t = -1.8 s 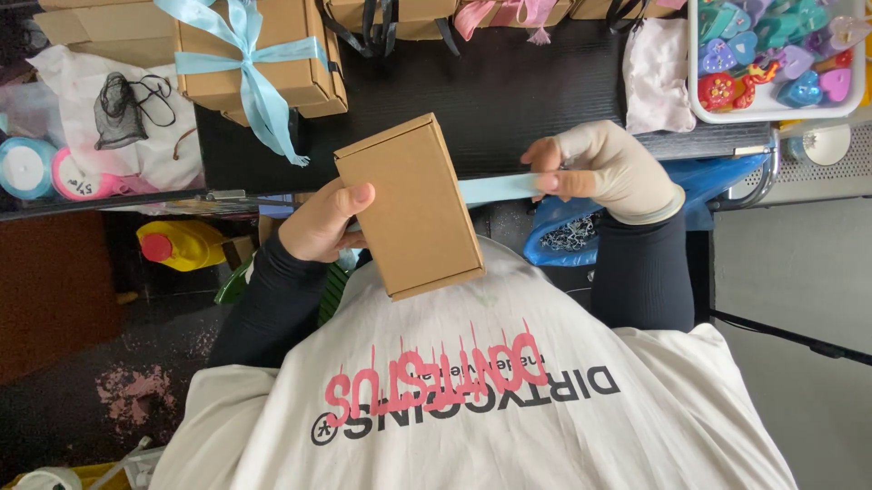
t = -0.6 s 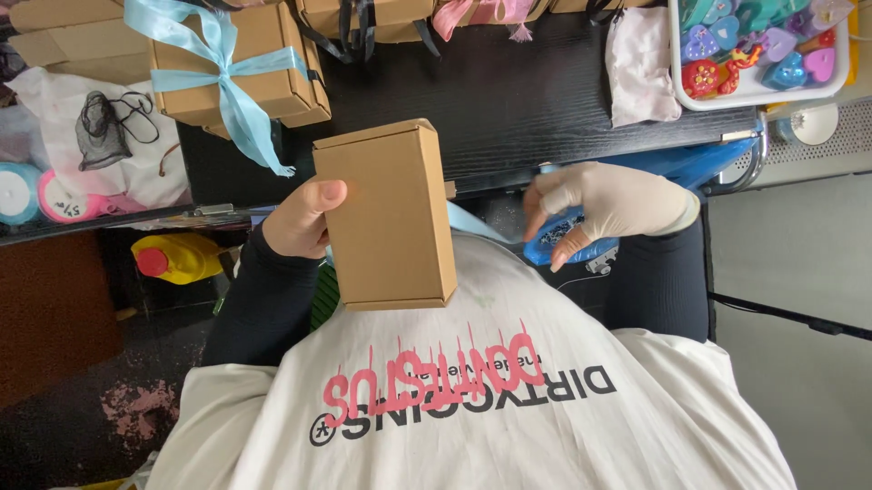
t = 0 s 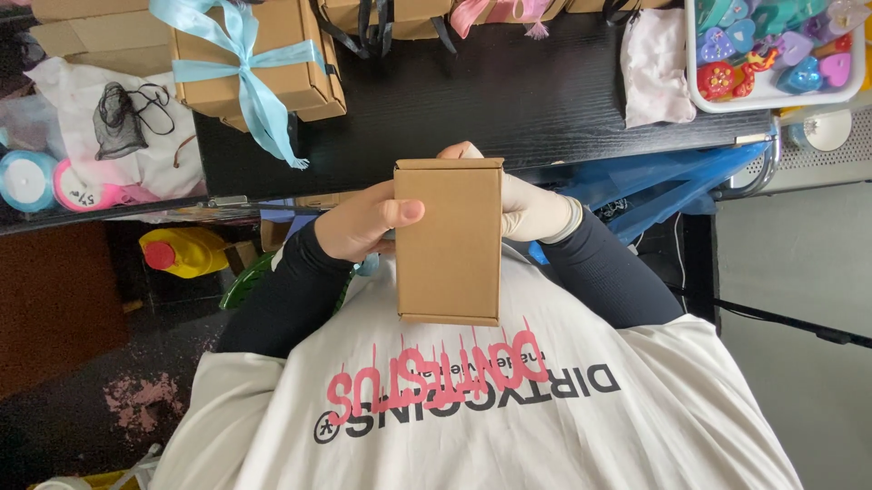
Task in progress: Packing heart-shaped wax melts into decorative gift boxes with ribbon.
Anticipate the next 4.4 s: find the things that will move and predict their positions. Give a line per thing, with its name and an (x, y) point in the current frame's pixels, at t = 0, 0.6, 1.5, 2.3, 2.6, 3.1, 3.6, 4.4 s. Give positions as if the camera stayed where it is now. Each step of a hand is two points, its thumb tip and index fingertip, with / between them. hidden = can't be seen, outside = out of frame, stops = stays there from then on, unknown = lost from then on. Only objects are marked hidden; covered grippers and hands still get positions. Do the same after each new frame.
small brown cardboard gift box: (448, 241) (429, 207) (442, 142) (436, 112) (457, 151) (457, 146) stops
light blue satin ribbon: (487, 204) (495, 188) (514, 132) (485, 174) (524, 123) (548, 123) (556, 120) (549, 130)
left hand: (414, 199)/(458, 167) (405, 179)/(429, 180) (423, 121)/(372, 158) (493, 212)/(478, 172) (478, 184)/(465, 104) (478, 212)/(512, 112) (483, 211)/(519, 126) (483, 209)/(503, 134)
right hand: (480, 231)/(441, 199) (511, 190)/(513, 204) (521, 152)/(523, 136) (462, 148)/(454, 124) (545, 100)/(525, 97) (603, 90)/(590, 76) (644, 87)/(632, 70) (710, 131)/(708, 113)

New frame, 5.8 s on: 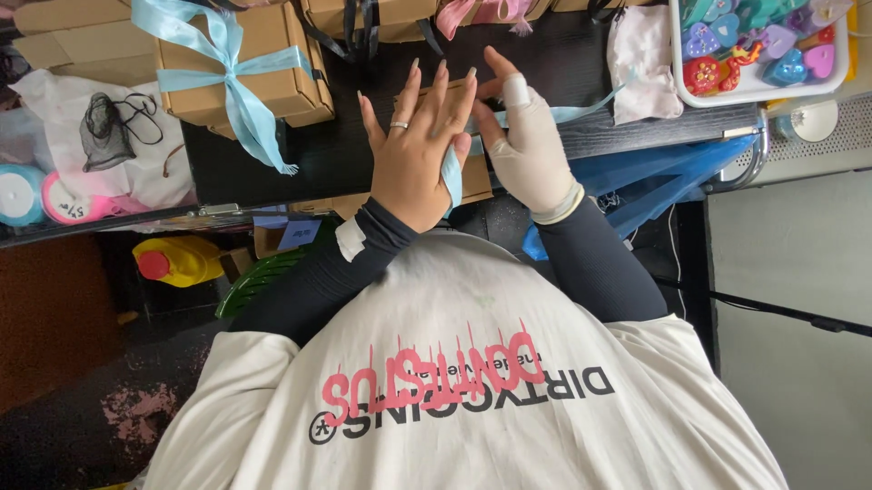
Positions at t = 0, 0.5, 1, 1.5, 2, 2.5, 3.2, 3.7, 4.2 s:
small brown cardboard gift box: (456, 147) (472, 155) (476, 157) (481, 172) (503, 179) (589, 120) (531, 109) (457, 174) (443, 157)
light blue satin ribbon: (470, 143) (461, 149) (469, 158) (469, 174) (482, 181) (524, 132) (499, 170) (458, 190) (447, 161)
left hand: (465, 135)/(476, 82) (442, 152)/(451, 97) (446, 149)/(448, 109) (442, 156)/(443, 111) (392, 151)/(402, 113) (432, 216)/(443, 224) (448, 219)/(472, 199) (414, 188)/(417, 131) (423, 151)/(399, 100)
right hand: (477, 110)/(489, 58) (476, 125)/(500, 110) (511, 168)/(538, 179) (513, 189)/(509, 206) (560, 177)/(548, 195) (594, 150)/(539, 129) (574, 142)/(526, 139) (511, 179)/(527, 197) (516, 150)/(522, 167)

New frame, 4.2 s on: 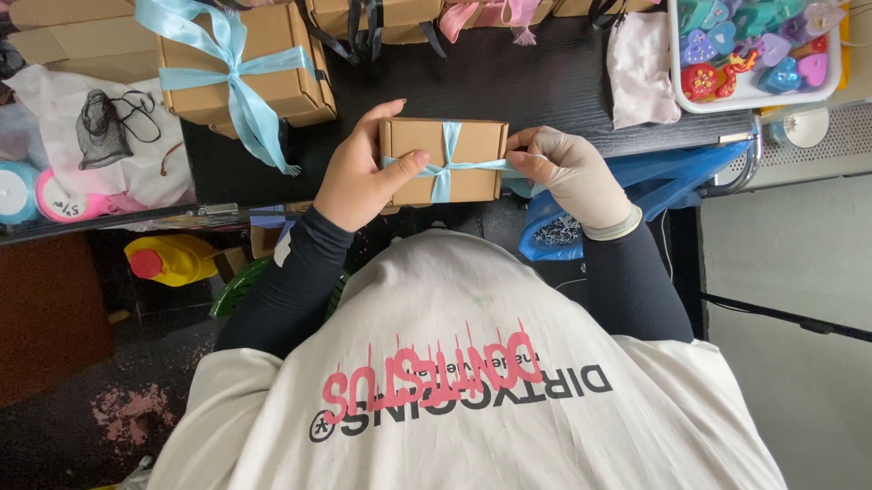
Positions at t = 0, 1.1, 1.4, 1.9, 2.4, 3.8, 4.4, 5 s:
small brown cardboard gift box: (444, 162) (449, 148) (452, 147) (452, 147) (445, 142) (463, 141) stops
light blue satin ribbon: (448, 166) (458, 144) (473, 143) (448, 136) (445, 137) (468, 122) stops
left hand: (424, 156)/(401, 106) (431, 139)/(385, 75) (471, 189)/(465, 160) (432, 158)/(422, 111) (394, 121)/(372, 68) (455, 130)/(452, 112) (453, 128)/(439, 92) (457, 127)/(443, 83)
right hand: (516, 156)/(522, 172) (505, 140)/(512, 163) (510, 137)/(517, 165) (509, 142)/(488, 160) (511, 140)/(492, 161) (540, 131)/(567, 108) (457, 166)/(471, 142) (475, 160)/(475, 152)

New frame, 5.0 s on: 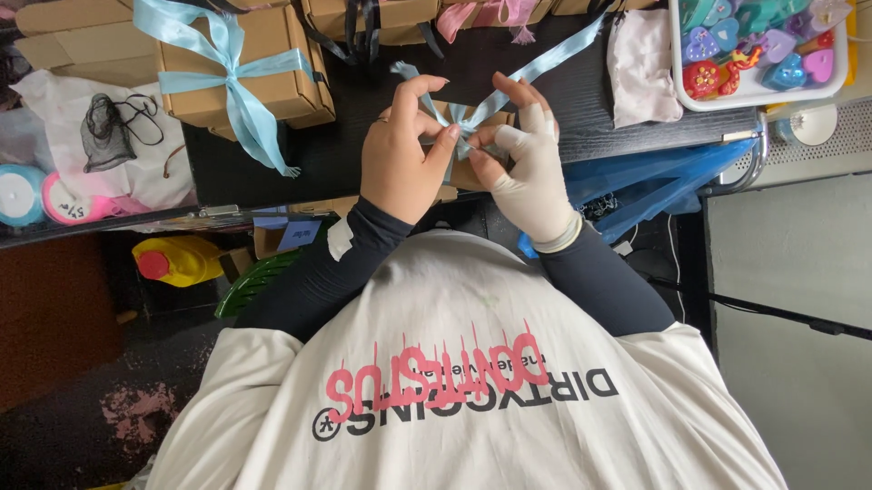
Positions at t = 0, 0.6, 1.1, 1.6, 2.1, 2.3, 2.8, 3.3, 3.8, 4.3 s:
small brown cardboard gift box: (466, 144) (468, 152) (454, 153) (445, 158) stops
light blue satin ribbon: (466, 127) (475, 142) (462, 155) (456, 153) (454, 164) (449, 164) (441, 165) (442, 165) (442, 166) (459, 161)
left hand: (456, 127)/(441, 82) (489, 168)/(474, 97) (448, 189)/(476, 94) (429, 175)/(397, 175) (398, 185)/(369, 192) (395, 184)/(365, 192) (376, 167)/(403, 206) (397, 194)/(410, 219) (427, 210)/(421, 202) (447, 173)/(458, 163)
right hand: (474, 160)/(474, 152) (529, 165)/(536, 138) (468, 189)/(500, 161) (471, 169)/(508, 171) (490, 155)/(493, 150) (482, 160)/(460, 157) (487, 162)/(456, 159) (484, 160)/(456, 163) (484, 160)/(460, 163) (489, 169)/(486, 169)

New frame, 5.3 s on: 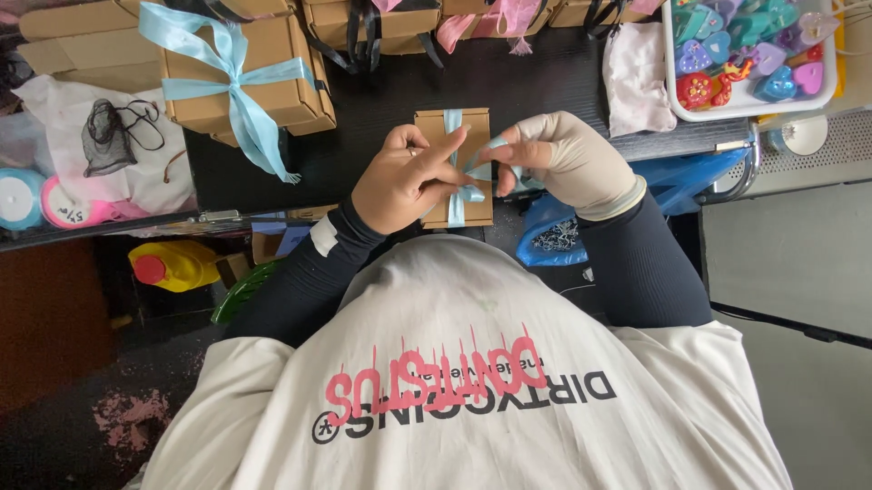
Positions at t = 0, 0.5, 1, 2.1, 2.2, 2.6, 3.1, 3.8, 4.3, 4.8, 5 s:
small brown cardboard gift box: (454, 166) (454, 166) (454, 166) (460, 163) (467, 163) (465, 162) (473, 152) (238, 28) (185, 48) stops
light blue satin ribbon: (466, 174) (457, 167) (456, 177) (466, 172) (473, 171) (474, 169) (478, 153) (230, 25) (173, 67) stops
left hand: (460, 186)/(462, 129) (444, 168)/(466, 140) (459, 172)/(461, 164) (441, 179)/(419, 156) (422, 177)/(398, 153) (419, 192)/(400, 184) (419, 203)/(406, 180) (217, 90)/(137, 44) (218, 92)/(128, 61) (318, 211)/(283, 202) (333, 203)/(294, 180)
right hand: (505, 152)/(491, 158) (445, 228)/(454, 199) (482, 172)/(495, 164) (494, 161)/(503, 172) (506, 158)/(513, 168) (509, 145)/(516, 150) (474, 204)/(533, 140) (293, 95)/outside (311, 105)/(353, 29) (454, 168)/(464, 153) (472, 185)/(478, 170)

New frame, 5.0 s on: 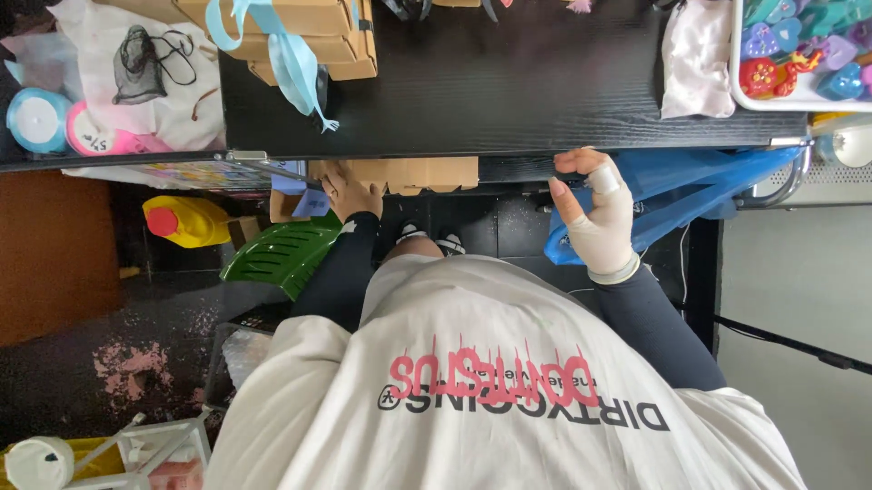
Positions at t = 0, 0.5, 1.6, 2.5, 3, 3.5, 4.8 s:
open brown cardboard box: hidden (349, 174) (509, 223) (496, 85) (484, 94) stops
blue plastic bag: (674, 188) (674, 188) (674, 188) (667, 194) (650, 201) (663, 195) (663, 194)
dark blue and white shredded paper: (682, 231) (682, 231) (682, 231) (682, 231) (682, 231) (617, 217) (637, 224)
left hand: (372, 186)/(337, 159) (375, 176)/(339, 155) (497, 275)/(498, 225) (508, 142)/(480, 49) (539, 244)/(540, 237) (540, 224)/(549, 198) (548, 230)/(545, 215)
right hand: (552, 184)/(562, 169) (559, 202)/(564, 189) (603, 184)/(608, 181) (542, 261)/(563, 242) (533, 256)/(531, 219) (573, 227)/(560, 216) (571, 219)/(564, 199)

